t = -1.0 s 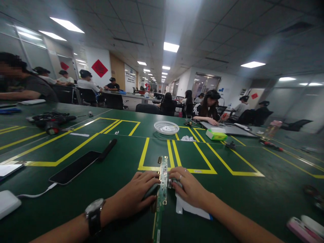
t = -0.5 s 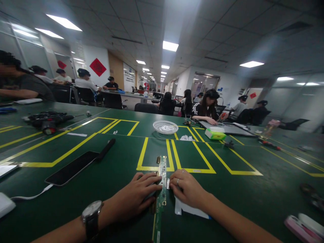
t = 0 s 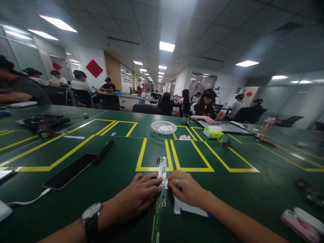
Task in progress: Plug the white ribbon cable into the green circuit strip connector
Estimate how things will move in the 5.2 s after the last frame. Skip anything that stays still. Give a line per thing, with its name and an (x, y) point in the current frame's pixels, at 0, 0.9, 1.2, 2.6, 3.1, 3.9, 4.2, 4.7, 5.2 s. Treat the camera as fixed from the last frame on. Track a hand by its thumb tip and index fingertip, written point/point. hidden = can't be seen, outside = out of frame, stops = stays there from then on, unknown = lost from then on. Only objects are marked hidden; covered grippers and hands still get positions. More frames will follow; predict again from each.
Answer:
green circuit strip: (160, 200) (161, 191) (161, 185) (161, 197) (161, 197) (160, 200) (160, 200) (160, 194) (163, 191)
white ribbon cable: (186, 207) (186, 205) (194, 189) (187, 203) (186, 205) (186, 206) (185, 207) (186, 209) (198, 184)
left hand: (151, 197)/(165, 191) (147, 190)/(164, 179) (147, 185)/(160, 173) (152, 197)/(163, 184) (155, 195)/(165, 183) (153, 196)/(167, 184) (152, 197)/(166, 184) (153, 197)/(166, 185) (148, 180)/(154, 169)
right hand: (171, 186)/(169, 191) (173, 185)/(166, 185) (181, 171)/(174, 168) (175, 185)/(169, 187) (174, 187)/(167, 188) (174, 189)/(166, 191) (176, 191)/(166, 193) (176, 192)/(166, 193) (176, 181)/(167, 180)

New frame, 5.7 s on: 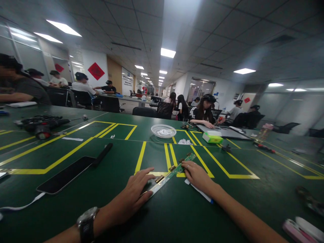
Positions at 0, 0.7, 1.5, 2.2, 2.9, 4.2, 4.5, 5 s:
green circuit strip: (167, 178) (167, 177) (160, 206) (162, 206) (160, 207) (171, 175) (172, 173) (170, 191)
white ribbon cable: (198, 190) (198, 190) (186, 213) (186, 212) (187, 214) (200, 188) stops
left hand: (149, 191)/(157, 179) (150, 193)/(158, 181) (151, 201)/(163, 192) (150, 203)/(165, 195) (149, 204)/(166, 199) (145, 197)/(159, 183) (147, 197)/(160, 183) (146, 194)/(158, 182)
right hand: (185, 170)/(180, 165) (185, 172)/(180, 163) (173, 192)/(168, 194) (174, 192)/(168, 193) (176, 196)/(169, 200) (190, 170)/(185, 168) (189, 171)/(183, 166) (185, 184)/(171, 181)

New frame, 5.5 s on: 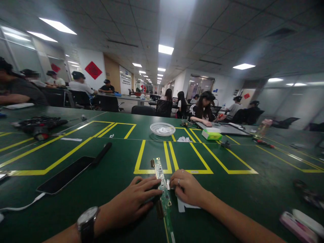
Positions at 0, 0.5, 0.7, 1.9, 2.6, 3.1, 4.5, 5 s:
green circuit strip: (165, 198) (164, 202) (164, 201) (162, 208) (161, 198) (169, 174) (161, 201) (160, 201)
white ribbon cable: (185, 205) (185, 203) (185, 204) (183, 208) (185, 209) (199, 185) (183, 206) (180, 207)
left hand: (149, 201)/(165, 193) (149, 201)/(166, 194) (149, 201)/(165, 194) (150, 203)/(165, 198) (148, 203)/(164, 197) (145, 196)/(159, 186) (148, 199)/(163, 195) (149, 198)/(164, 195)
right hand: (177, 186)/(172, 190) (176, 187)/(172, 190) (176, 188)/(171, 191) (176, 194)/(169, 196) (176, 194)/(163, 193) (188, 167)/(182, 162) (175, 189)/(168, 190) (174, 191)/(167, 191)

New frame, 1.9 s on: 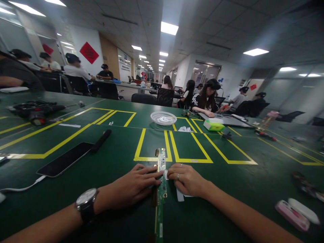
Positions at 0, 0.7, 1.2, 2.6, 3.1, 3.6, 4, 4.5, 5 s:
green circuit strip: (161, 193) (161, 184) (169, 162) (160, 186) (160, 186) (160, 187) (161, 183) (163, 169) (170, 156)
white ribbon cable: (182, 194) (184, 195) (198, 173) (182, 192) (179, 192) (179, 193) (184, 190) (198, 183) (198, 183)
left hand: (150, 188)/(164, 184) (148, 188)/(163, 184) (145, 181)/(159, 173) (148, 184)/(162, 181) (149, 183)/(164, 181) (149, 183)/(164, 181) (148, 184)/(165, 181) (144, 175)/(156, 169) (145, 175)/(156, 169)
right hand: (176, 180)/(168, 182) (176, 181)/(163, 179) (188, 156)/(183, 151) (174, 176)/(167, 177) (174, 178)/(167, 177) (175, 179)/(166, 180) (178, 173)/(171, 174) (182, 162)/(175, 159) (185, 158)/(181, 150)

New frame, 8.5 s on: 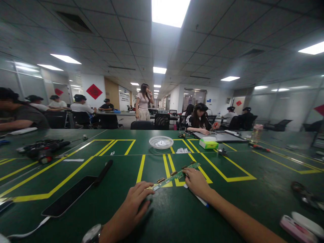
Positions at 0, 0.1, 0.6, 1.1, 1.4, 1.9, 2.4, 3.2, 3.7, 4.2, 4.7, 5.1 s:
green circuit strip: (173, 177) (176, 174) (175, 174) (175, 174) (177, 171) (177, 170) (178, 169) (167, 197) (167, 199) (164, 206) (158, 212) (158, 212)
white ribbon cable: (197, 196) (197, 196) (197, 196) (197, 196) (197, 196) (197, 196) (197, 196) (197, 196) (197, 196) (194, 191) (193, 190) (184, 203)
left hand: (146, 201)/(156, 194) (146, 202)/(156, 196) (148, 206)/(158, 200) (148, 206)/(156, 201) (147, 205)/(155, 200) (147, 206)/(155, 201) (147, 207)/(155, 201) (149, 210)/(160, 201) (153, 217)/(167, 213) (154, 222)/(169, 211) (151, 212)/(161, 200) (151, 215)/(159, 210)
right hand: (187, 177)/(182, 173) (190, 174)/(187, 171) (189, 173)/(187, 170) (189, 172)/(187, 170) (189, 171)/(188, 170) (189, 172)/(188, 168) (188, 171)/(186, 168) (185, 182)/(174, 179) (185, 175)/(180, 169) (188, 173)/(187, 175) (188, 175)/(187, 176) (180, 190)/(174, 192)

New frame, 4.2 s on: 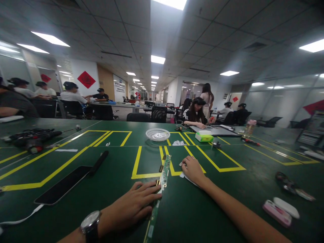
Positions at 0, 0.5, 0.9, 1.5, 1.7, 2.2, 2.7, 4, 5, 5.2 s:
green circuit strip: (160, 193) (154, 199) (154, 199) (157, 200) (158, 200) (157, 202) (157, 204) (158, 203) (163, 177) (179, 160)
white ribbon cable: (189, 180) (187, 178) (178, 187) (173, 195) (174, 195) (176, 196) (178, 198) (179, 202) (197, 180) (197, 180)
left hand: (150, 208)/(164, 197) (147, 199)/(157, 188) (147, 201)/(155, 197) (146, 205)/(161, 198) (146, 207)/(160, 200) (146, 208)/(160, 205) (146, 211)/(159, 211) (149, 209)/(162, 194) (145, 191)/(152, 188) (146, 196)/(153, 191)
right hand: (183, 164)/(183, 165) (184, 165)/(182, 167) (175, 179)/(169, 181) (170, 186)/(165, 188) (170, 186)/(166, 188) (171, 189)/(164, 191) (173, 195)/(167, 198) (171, 192)/(165, 194) (179, 168)/(174, 165) (192, 160)/(190, 158)

